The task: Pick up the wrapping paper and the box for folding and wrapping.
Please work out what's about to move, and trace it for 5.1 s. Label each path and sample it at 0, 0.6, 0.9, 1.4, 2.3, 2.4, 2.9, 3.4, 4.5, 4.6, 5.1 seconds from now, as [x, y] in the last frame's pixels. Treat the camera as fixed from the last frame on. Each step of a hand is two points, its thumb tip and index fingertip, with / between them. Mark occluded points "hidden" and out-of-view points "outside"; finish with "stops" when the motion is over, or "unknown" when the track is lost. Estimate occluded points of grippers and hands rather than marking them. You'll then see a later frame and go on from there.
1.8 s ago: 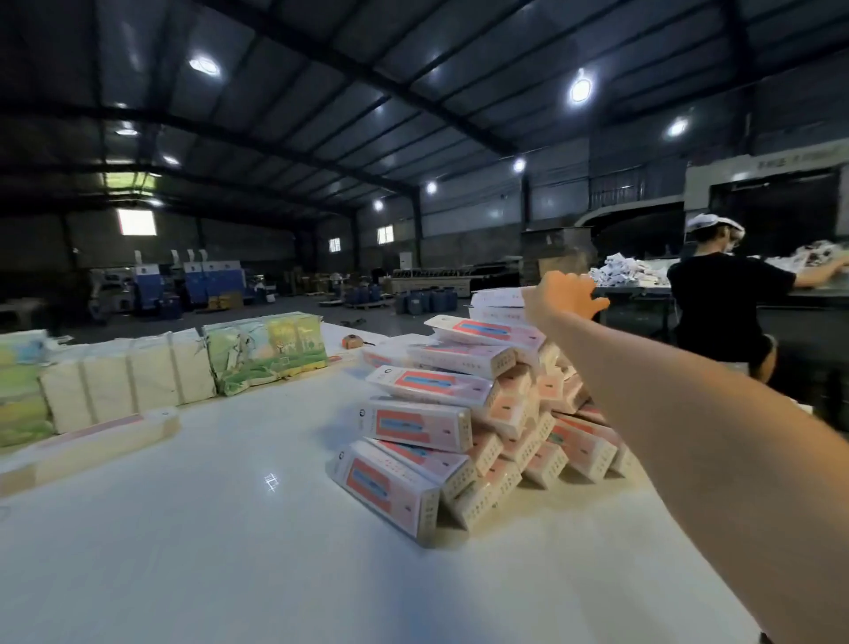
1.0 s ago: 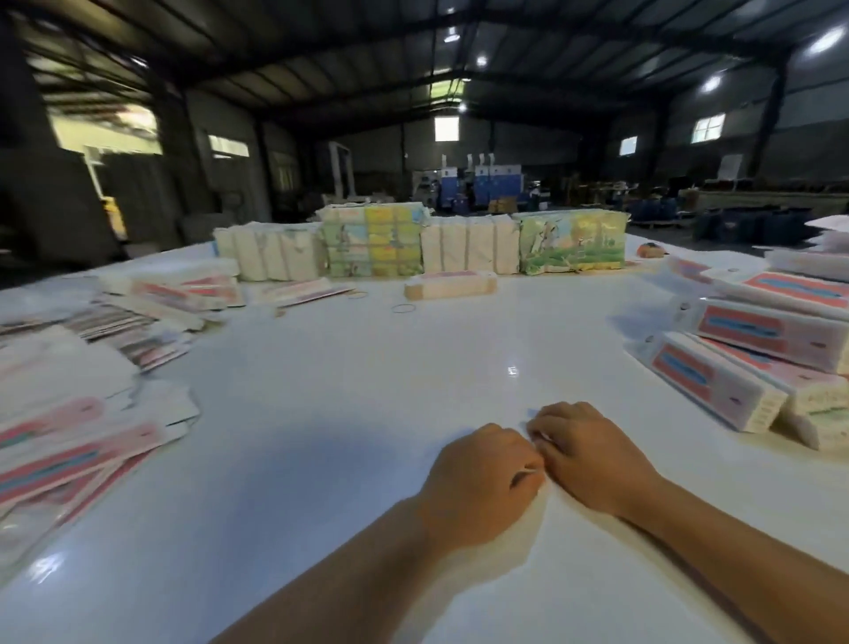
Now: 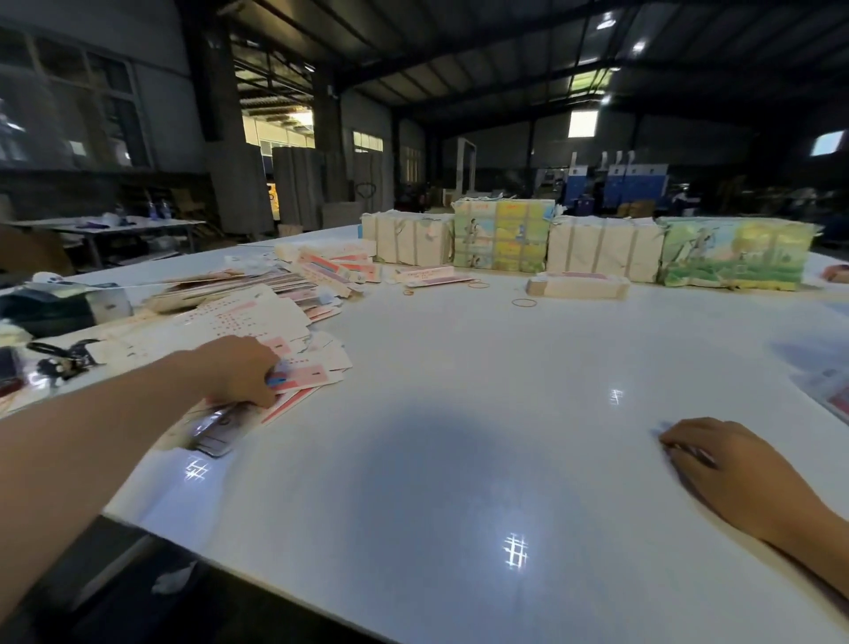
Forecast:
white and pink toothbrush box: [265, 385] [543, 400] [609, 455] [580, 408] [595, 429] [599, 429] [594, 427] [591, 429] [614, 410] [615, 414] [624, 429]
left hand: [274, 397]/[257, 384] [526, 360]/[561, 323] [661, 482]/[608, 399] [615, 451]/[625, 357] [660, 447]/[620, 369] [676, 449]/[629, 366] [688, 453]/[623, 370] [657, 425]/[622, 386] [658, 436]/[594, 384] [653, 442]/[596, 387] [666, 464]/[618, 398]
right hand: [683, 460]/[669, 464] [681, 439]/[678, 455] [690, 443]/[685, 446] [693, 438]/[696, 433] [677, 416]/[669, 390] [681, 418]/[667, 398] [686, 413]/[685, 405] [653, 444]/[643, 439] [716, 398]/[751, 361] [722, 399]/[769, 355] [724, 422]/[708, 417]

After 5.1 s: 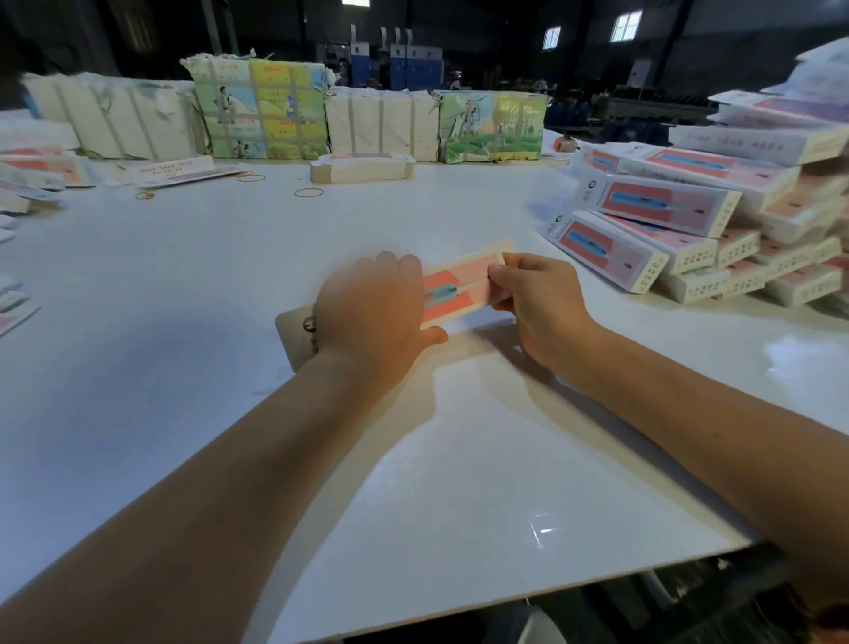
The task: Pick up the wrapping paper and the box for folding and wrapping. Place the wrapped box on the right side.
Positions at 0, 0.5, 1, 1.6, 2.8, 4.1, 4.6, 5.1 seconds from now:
white and pink toothbrush box: [401, 300] [406, 290] [353, 324] [351, 318] [340, 307] outside outside outside
left hand: [450, 325]/[400, 271] [457, 309]/[397, 266] [461, 301]/[412, 254] [462, 307]/[414, 252] [452, 300]/[406, 249] [463, 332]/[457, 314] [457, 336]/[462, 320] [450, 343]/[443, 341]
right hand: [492, 273]/[479, 271] [485, 246]/[496, 244] [456, 261]/[439, 288] [465, 266]/[437, 272] [428, 317]/[456, 218] outside [762, 15]/outside [450, 296]/[433, 295]

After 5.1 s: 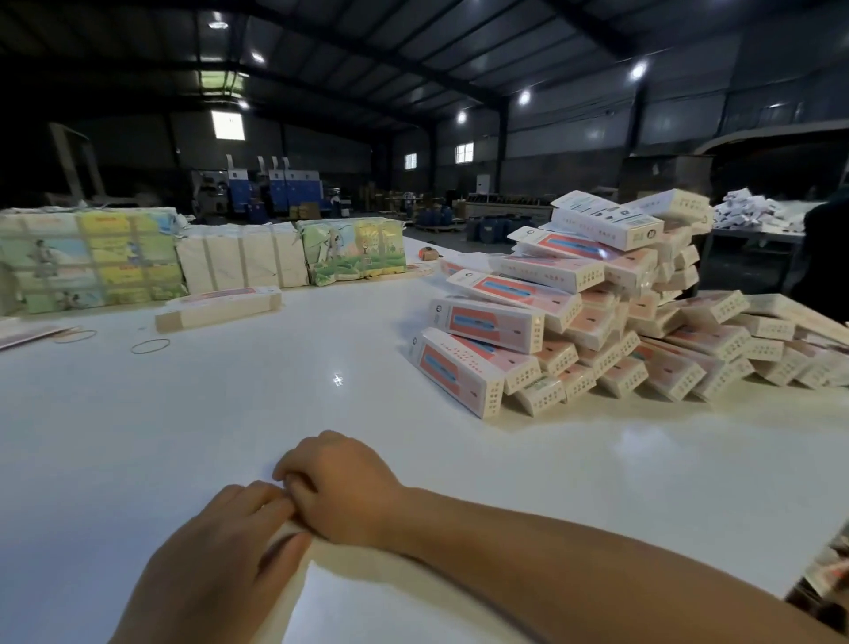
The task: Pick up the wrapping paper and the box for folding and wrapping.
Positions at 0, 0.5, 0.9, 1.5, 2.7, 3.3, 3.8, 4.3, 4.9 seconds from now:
white and pink toothbrush box: hidden hidden hidden hidden [84, 590] [72, 587] [98, 585] [121, 543] [128, 562]
left hand: [307, 526]/[304, 518] outside outside outside [224, 553]/[212, 457] [265, 489]/[181, 419] [267, 508]/[211, 445] [242, 504]/[168, 485] [272, 510]/[204, 476]
right hand: [298, 470]/[281, 470] [295, 486]/[285, 504] [306, 490]/[285, 502] [298, 487]/[284, 505] [322, 447]/[298, 454] [272, 466]/[265, 457] [266, 492]/[269, 502] [292, 438]/[312, 402] [299, 437]/[313, 380]

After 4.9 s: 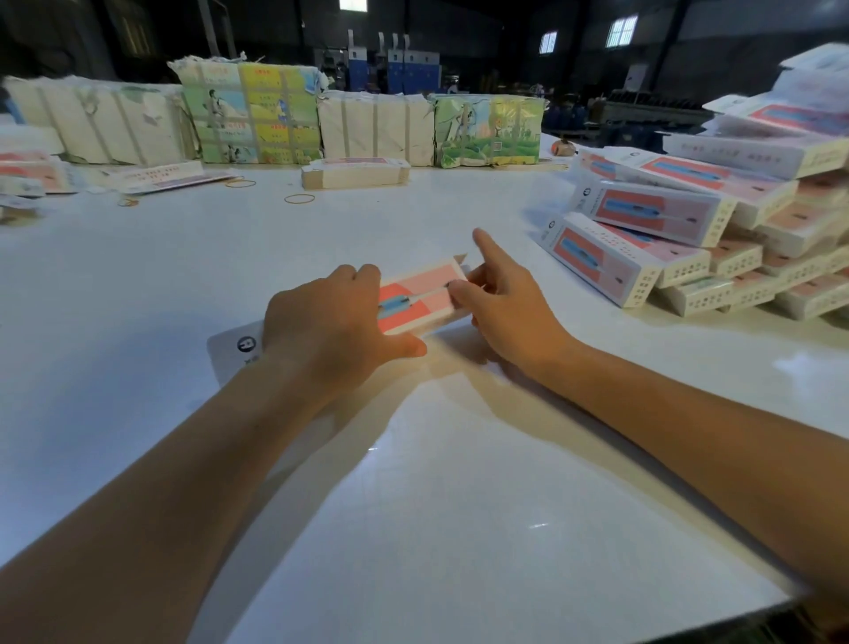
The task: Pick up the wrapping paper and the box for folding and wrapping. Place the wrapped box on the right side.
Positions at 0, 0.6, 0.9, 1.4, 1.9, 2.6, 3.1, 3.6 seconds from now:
white and pink toothbrush box: [352, 316] [361, 320] [378, 315] [359, 319] [354, 319] [346, 325] [315, 336] hidden
left hand: [427, 331]/[373, 292] [442, 325]/[383, 285] [447, 315]/[387, 282] [449, 311]/[386, 274] [438, 317]/[382, 271] [442, 321]/[379, 283] [421, 371]/[376, 306] unknown
right hand: [452, 279]/[466, 232] [466, 269]/[455, 278] [450, 262]/[446, 257] [469, 242]/[439, 269] [469, 271]/[433, 263] [449, 286]/[432, 275] [443, 345]/[415, 269] unknown

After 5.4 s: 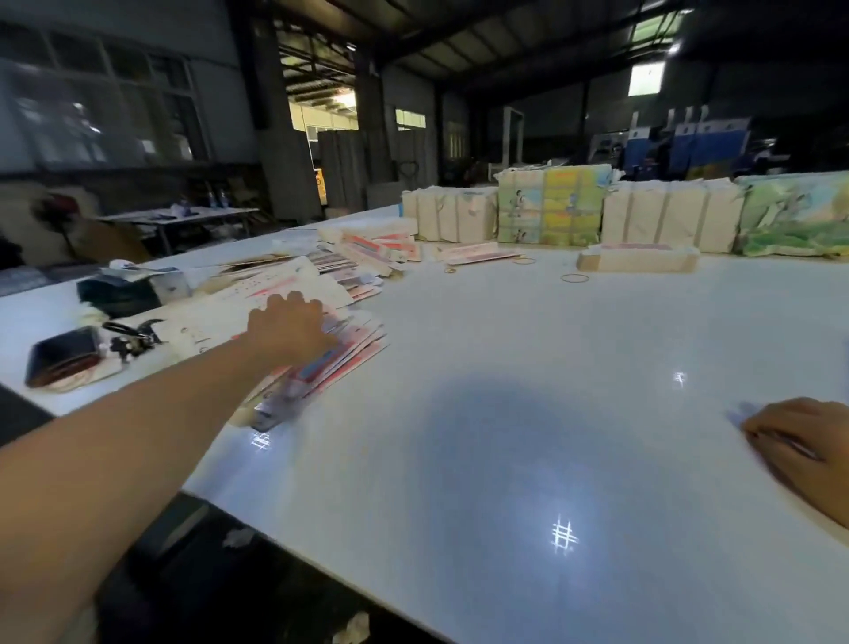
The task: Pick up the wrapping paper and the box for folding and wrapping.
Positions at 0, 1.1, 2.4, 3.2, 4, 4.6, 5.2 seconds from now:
white and pink toothbrush box: hidden [487, 309] [635, 401] [662, 409] [660, 397] [652, 413] [624, 430]

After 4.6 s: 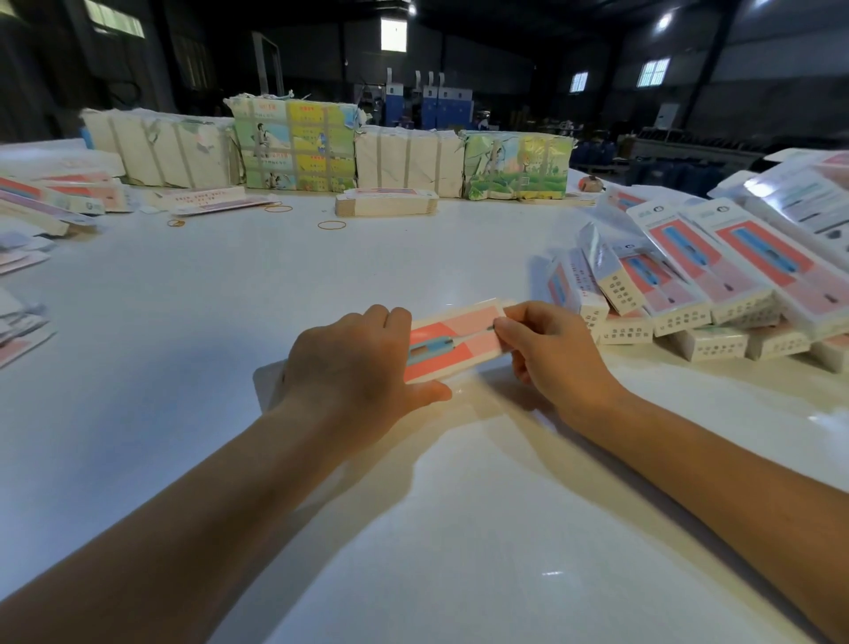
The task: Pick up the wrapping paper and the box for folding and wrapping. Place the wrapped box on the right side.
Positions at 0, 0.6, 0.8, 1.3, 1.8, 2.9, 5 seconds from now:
white and pink toothbrush box: [391, 355] [369, 378] [371, 366] [381, 360] [375, 363] [360, 362] hidden
left hand: [454, 385]/[401, 328] [459, 393]/[410, 346] [459, 376]/[409, 329] [474, 365]/[422, 317] [451, 380]/[405, 336] [447, 373]/[401, 325] unknown
right hand: [498, 319]/[491, 331] [478, 338]/[484, 353] [478, 318]/[534, 254] [492, 308]/[485, 335] [491, 312]/[462, 327] [453, 352]/[440, 308] unknown

